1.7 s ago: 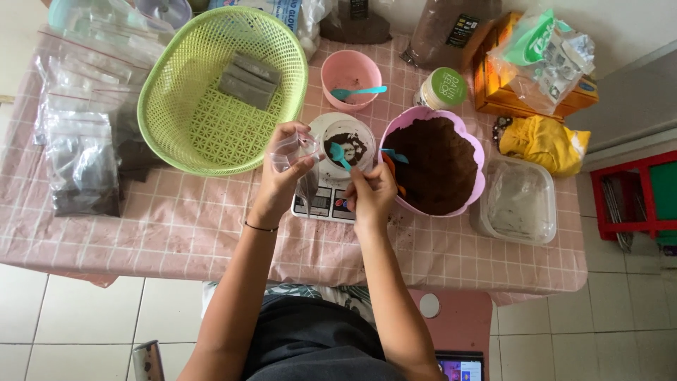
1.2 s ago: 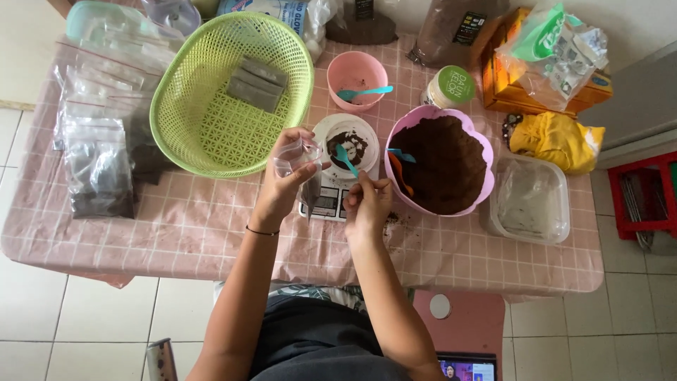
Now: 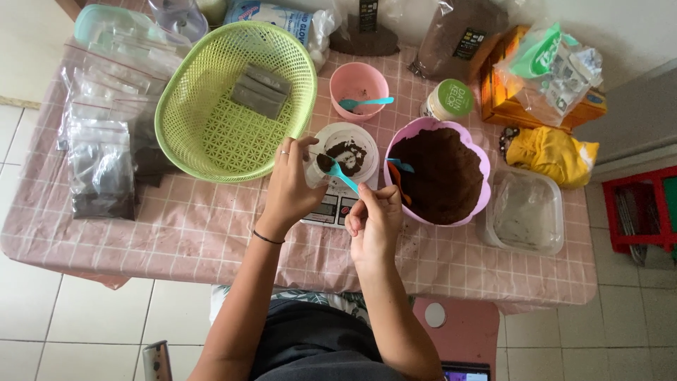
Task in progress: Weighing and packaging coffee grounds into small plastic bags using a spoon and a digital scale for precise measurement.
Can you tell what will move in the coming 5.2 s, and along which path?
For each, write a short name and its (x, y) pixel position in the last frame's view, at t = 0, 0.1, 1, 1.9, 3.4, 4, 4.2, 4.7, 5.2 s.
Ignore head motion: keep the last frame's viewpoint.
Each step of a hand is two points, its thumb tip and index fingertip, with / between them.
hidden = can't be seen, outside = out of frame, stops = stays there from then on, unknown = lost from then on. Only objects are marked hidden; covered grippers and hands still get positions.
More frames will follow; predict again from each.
small clear zip bag: (316, 171) (316, 172) (325, 191) (304, 179) (315, 181) (323, 180) (323, 181) (305, 177) (307, 179)
teal plastic spoon: (343, 177) (344, 179) (339, 177) (370, 172) (366, 171) (350, 188) (339, 187) (363, 165) (347, 180)
left hand: (324, 180)/(317, 144) (325, 182)/(316, 144) (329, 206)/(334, 167) (320, 170)/(302, 143) (340, 188)/(324, 151) (346, 192)/(334, 151) (348, 189)/(333, 149) (331, 176)/(313, 143) (324, 179)/(311, 148)
right hand: (362, 185)/(374, 198) (362, 186)/(374, 198) (341, 176)/(355, 180) (370, 172)/(373, 180) (385, 181)/(387, 193) (364, 196)/(370, 201) (344, 202)/(353, 198) (367, 170)/(365, 177) (350, 184)/(349, 189)

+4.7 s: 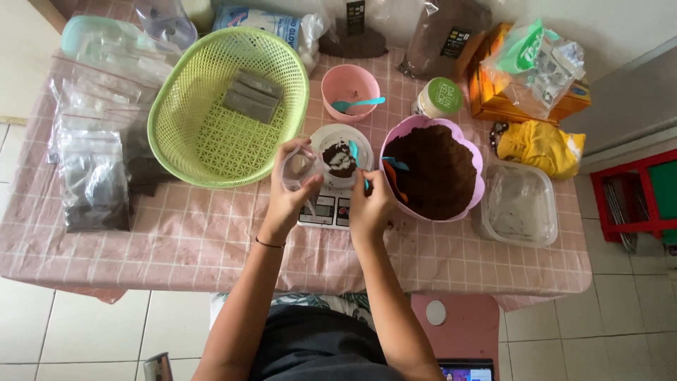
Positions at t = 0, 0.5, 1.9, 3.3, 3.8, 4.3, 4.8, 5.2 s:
small clear zip bag: (303, 178) (304, 180) (327, 180) (338, 190) (352, 198) (353, 206) (354, 227) (348, 217)
teal plastic spoon: (359, 164) (346, 179) (372, 186) (425, 190) (424, 198) (423, 209) stops
left hand: (328, 176)/(309, 144) (321, 179)/(306, 149) (340, 186)/(327, 150) (351, 196)/(339, 158) (363, 214)/(363, 179) (367, 214)/(369, 180) (354, 214)/(359, 216) (356, 205)/(361, 203)
right hand: (363, 169)/(362, 175) (347, 183)/(346, 189) (382, 201)/(382, 211) (407, 184)/(415, 180) (364, 194)/(369, 186) (366, 202)/(358, 198) (377, 218)/(367, 217) (367, 226)/(368, 217)

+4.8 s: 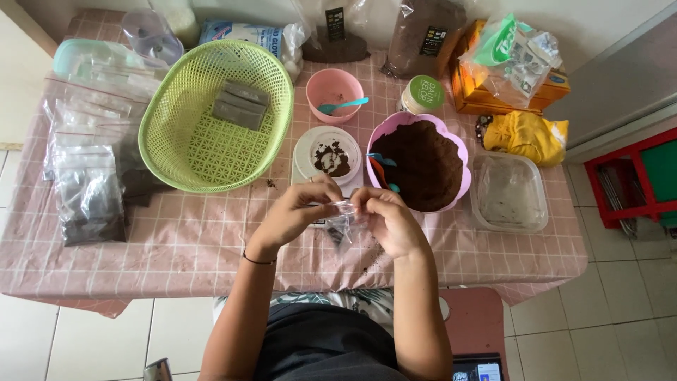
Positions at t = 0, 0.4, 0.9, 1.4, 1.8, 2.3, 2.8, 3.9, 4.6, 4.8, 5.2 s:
small clear zip bag: (342, 222) (337, 214) (343, 201) (345, 209) (350, 217) (334, 207) (343, 201) (342, 194) (339, 198) (334, 200) (350, 202)
left hand: (341, 210)/(345, 211) (342, 201)/(347, 198) (337, 202)/(334, 199) (328, 192)/(341, 186) (333, 193)/(345, 193) (322, 181)/(330, 161) (333, 208)/(320, 158) (324, 191)/(332, 188) (331, 196)/(323, 181) (330, 201)/(319, 181) (329, 213)/(331, 196)
right hand: (364, 213)/(354, 212) (357, 223)/(356, 213) (358, 212)/(358, 211) (374, 197)/(362, 191) (382, 193)/(374, 199) (359, 198)/(347, 199) (347, 220)/(350, 201) (371, 187)/(354, 198) (351, 209)/(340, 199) (344, 216)/(338, 206) (371, 202)/(367, 191)

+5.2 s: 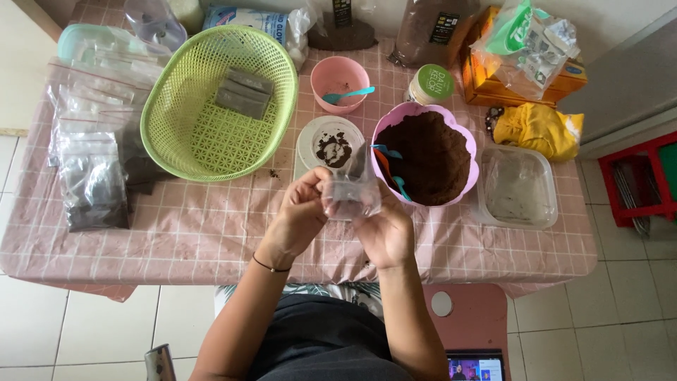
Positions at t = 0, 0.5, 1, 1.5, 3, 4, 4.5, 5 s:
small clear zip bag: (351, 193) (345, 210) (342, 189) (351, 193) (345, 211) (337, 200) (344, 198) (345, 201)
left hand: (329, 203)/(332, 186) (329, 186)/(332, 203) (326, 194)/(329, 158) (350, 218)/(341, 173) (325, 204)/(324, 190) (326, 203)/(321, 190) (324, 199)/(324, 191) (324, 210)/(324, 204)
right hand: (372, 193)/(368, 182) (365, 194)/(360, 208) (356, 209)/(357, 174) (369, 194)/(369, 168) (364, 222)/(376, 177) (347, 213)/(358, 182) (358, 214)/(364, 185) (360, 204)/(362, 202)

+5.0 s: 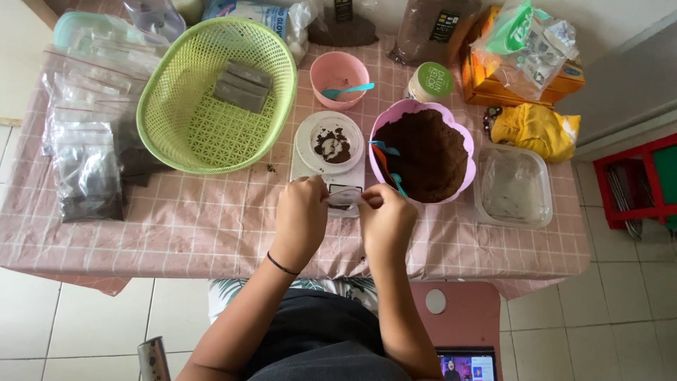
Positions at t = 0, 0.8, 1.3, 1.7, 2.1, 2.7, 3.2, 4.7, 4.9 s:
small clear zip bag: (344, 197) (349, 200) (358, 200) (377, 203) (388, 179) (385, 187) (373, 198) (380, 216) (379, 211)
left hand: (322, 205)/(322, 200) (328, 200)/(326, 199) (335, 209)/(338, 191) (350, 163)/(377, 177) (364, 150)/(379, 158) (373, 160)/(386, 170) (371, 170)/(375, 172) (371, 183)/(382, 201) (375, 180)/(387, 200)
right hand: (359, 200)/(361, 198) (352, 218)/(365, 192) (370, 202)/(380, 191) (396, 189)/(401, 165) (397, 179)/(414, 177) (396, 196)/(392, 187) (384, 205)/(376, 197) (396, 221)/(379, 206) (392, 221)/(380, 204)

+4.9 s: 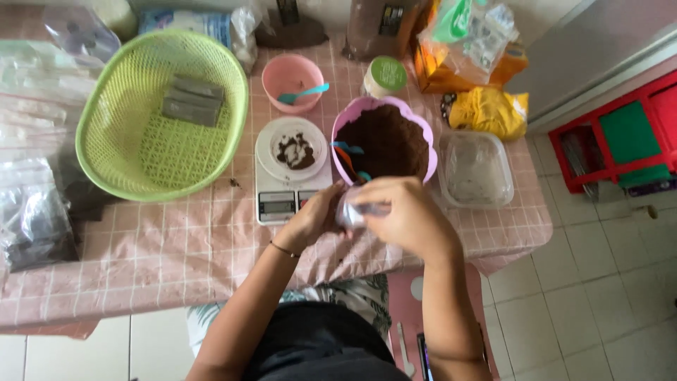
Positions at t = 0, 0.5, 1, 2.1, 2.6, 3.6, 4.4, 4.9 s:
small clear zip bag: (351, 212) (339, 204) (338, 202) (328, 206) (271, 195) (320, 168) (360, 177) (362, 178)
small clear plastic cup: (295, 148) (295, 148) (295, 148) (295, 148) (295, 148) (391, 150) (467, 150) (472, 148)
left hand: (345, 181)/(360, 198) (333, 178)/(349, 201) (332, 181)/(343, 199) (328, 172)/(342, 200) (259, 158)/(285, 189) (299, 139)/(324, 153) (346, 149)/(367, 162) (349, 151)/(368, 166)
right hand: (363, 221)/(349, 206) (347, 213)/(332, 191) (351, 210)/(330, 179) (334, 201)/(324, 204) (310, 166)/(327, 164) (416, 162)/(414, 146) (478, 170)/(489, 157) (485, 170)/(500, 156)

